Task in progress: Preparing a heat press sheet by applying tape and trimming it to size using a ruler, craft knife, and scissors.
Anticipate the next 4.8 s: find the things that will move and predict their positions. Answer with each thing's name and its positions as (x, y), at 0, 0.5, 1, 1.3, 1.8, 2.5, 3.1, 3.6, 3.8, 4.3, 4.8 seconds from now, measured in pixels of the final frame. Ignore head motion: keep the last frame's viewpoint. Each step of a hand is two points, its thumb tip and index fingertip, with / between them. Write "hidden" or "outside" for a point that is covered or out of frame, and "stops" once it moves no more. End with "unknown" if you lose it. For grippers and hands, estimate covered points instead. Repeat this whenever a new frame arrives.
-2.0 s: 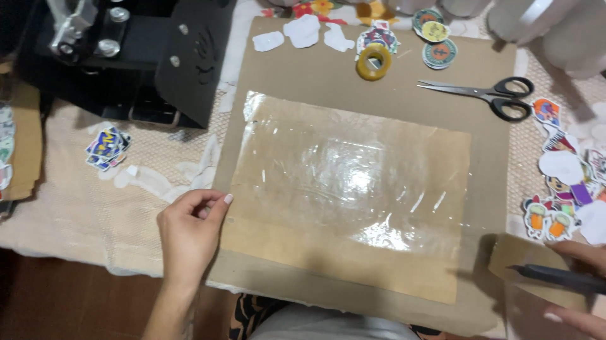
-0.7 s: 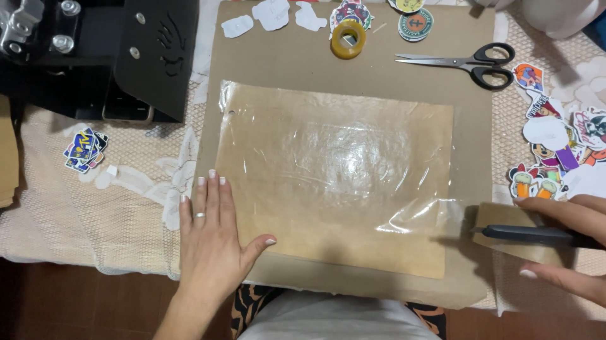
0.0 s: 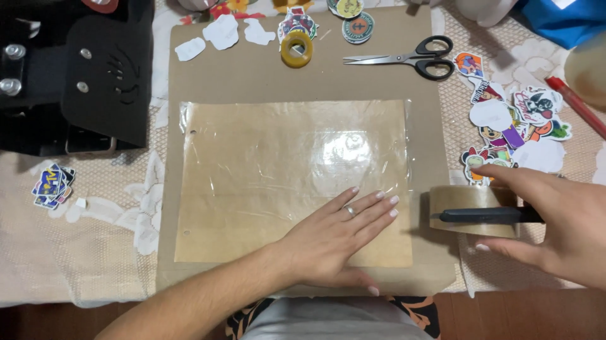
brown paper sheet covered in clear tape: (294, 182) (292, 181) (293, 180) (290, 183) (287, 185) (285, 184) (289, 189) (293, 192) (290, 198) (236, 210) (236, 210)
wide roll of clear packing tape: (473, 210) (470, 214) (482, 215) (476, 210) (476, 210) (476, 210) (476, 210) (567, 192) (517, 164) (396, 179) (351, 196)
black craft knife: (492, 215) (491, 221) (494, 218) (555, 215) (426, 220) (425, 232) (534, 195) outside (594, 136) (464, 114) (412, 134)
left hand: (378, 294)/(393, 212) (379, 284)/(407, 220) (378, 291)/(406, 219) (377, 295)/(406, 224) (378, 295)/(407, 232) (376, 297)/(404, 232) (378, 298)/(413, 221) (386, 274)/(413, 213) (305, 263)/(323, 202) (175, 243)/(195, 205) (250, 189)/(292, 186)
right hand: (483, 247)/(477, 169) (488, 244)/(477, 185) (515, 229)/(488, 191) (533, 245)/(568, 183) (426, 266)/(435, 233) (420, 286)/(434, 247) (499, 252)/(512, 169) (577, 224)/outside (523, 183)/(573, 127) (421, 203)/(434, 133) (371, 203)/(384, 159)

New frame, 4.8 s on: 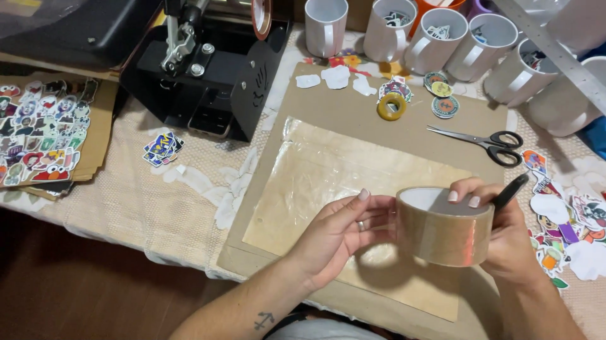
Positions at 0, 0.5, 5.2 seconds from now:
wide roll of clear packing tape: (443, 227) (433, 224) outside
black craft knife: (508, 192) (492, 204) outside
left hand: (369, 194)/(396, 203) (377, 211)/(375, 208) (258, 217)/(252, 201)
right hand: (454, 240)/(475, 206) (448, 239)/(462, 206) outside/(579, 332)

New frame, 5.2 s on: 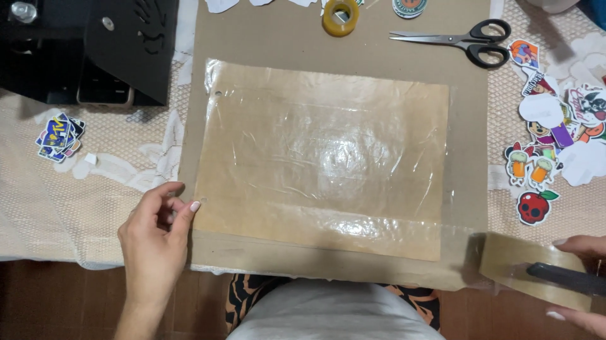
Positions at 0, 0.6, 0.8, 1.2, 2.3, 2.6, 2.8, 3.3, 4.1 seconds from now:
wide roll of clear packing tape: (535, 269) (530, 268) (529, 266) (523, 263) (524, 268) (526, 267) (527, 271) (544, 259) (544, 259)
black craft knife: (568, 279) (561, 276) (559, 276) (538, 267) (541, 274) (549, 276) (560, 283) outside (455, 252)
left hand: (195, 205)/(182, 187) (195, 206)/(183, 188) (195, 206)/(182, 189) (197, 208)/(183, 189) (383, 327)/(424, 258) (397, 324)/(448, 258) (396, 323)/(447, 259) (396, 324)/(446, 258) (402, 330)/(438, 258)
right hand: (547, 311)/(561, 243) (542, 311)/(551, 241) (543, 310)/(549, 242) (530, 303)/(526, 236) (525, 304)/(528, 239) (531, 309)/(541, 235) (568, 304)/(546, 253) (560, 300)/outside (460, 295)/(469, 266)

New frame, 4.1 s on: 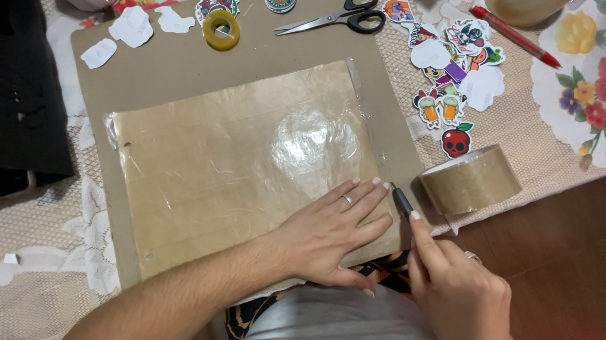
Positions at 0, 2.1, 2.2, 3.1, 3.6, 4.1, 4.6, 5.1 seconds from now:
black craft knife: (404, 205) (476, 138) (375, 172) (305, 180) (288, 171) (283, 165) (291, 153) (293, 153)
left hand: (375, 297)/(386, 217) (226, 302)/(178, 240) (224, 285)/(161, 232) (200, 297)/(117, 268) (207, 300)/(129, 267) (215, 278)/(119, 248) (210, 192)/(169, 147) (237, 165)/(207, 117)
right hand: (423, 243)/(419, 213) (469, 139)/(465, 129) (387, 188)/(369, 166) (300, 196)/(293, 200) (292, 186)/(285, 198) (285, 182)/(287, 192) (292, 170)/(289, 178) (293, 169)/(289, 173)

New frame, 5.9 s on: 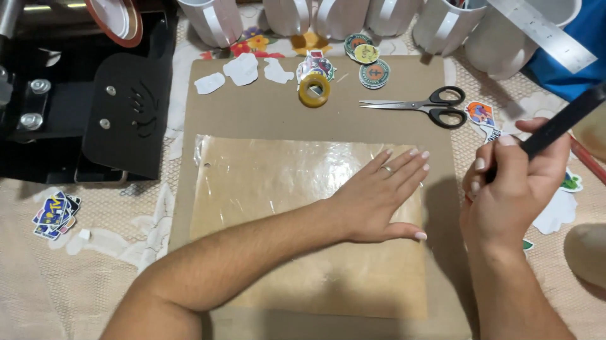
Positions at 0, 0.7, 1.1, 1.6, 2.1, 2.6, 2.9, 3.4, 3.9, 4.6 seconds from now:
brown paper sheet covered in clear tape: (311, 222) (311, 222) (311, 222) (311, 222) (310, 227) (310, 228) (309, 230) (315, 240) (304, 204) (284, 208)
black craft knife: (554, 127) (458, 125) (521, 26) outside (468, 115) (477, 108) (472, 104) (482, 94) (455, 104) (464, 10)
left hand: (422, 237)/(424, 167) (417, 307)/(422, 234) (401, 329)/(442, 290) (410, 283)/(415, 213) (332, 152)/(310, 137) (342, 149)/(333, 153) (347, 149)/(338, 155) (349, 147)/(334, 151) (314, 127)/(310, 123) (364, 230)/(372, 172)
right hand: (504, 138)/(519, 132) (432, 136)/(435, 130) (523, 50)/(511, 24) outside (435, 121)/(430, 113) (457, 116)/(453, 109) (457, 113)/(451, 105) (456, 109)/(451, 106) (440, 118)/(433, 110) (467, 39)/(466, 25)

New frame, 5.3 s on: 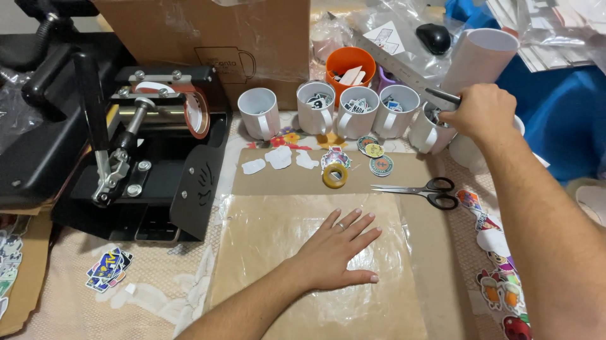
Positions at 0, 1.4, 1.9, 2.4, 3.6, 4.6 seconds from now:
brown paper sheet covered in clear tape: (312, 269) (291, 314) outside (265, 331) (271, 294) (271, 294)
steel ruler: (431, 93) hidden hidden (355, 282) (335, 275) (340, 276)
left hand: (376, 279)/(379, 230) (372, 317)/(353, 254) (326, 293)/(288, 246) (323, 294)/(322, 255) (325, 290)/(330, 261) (324, 294)/(331, 260)

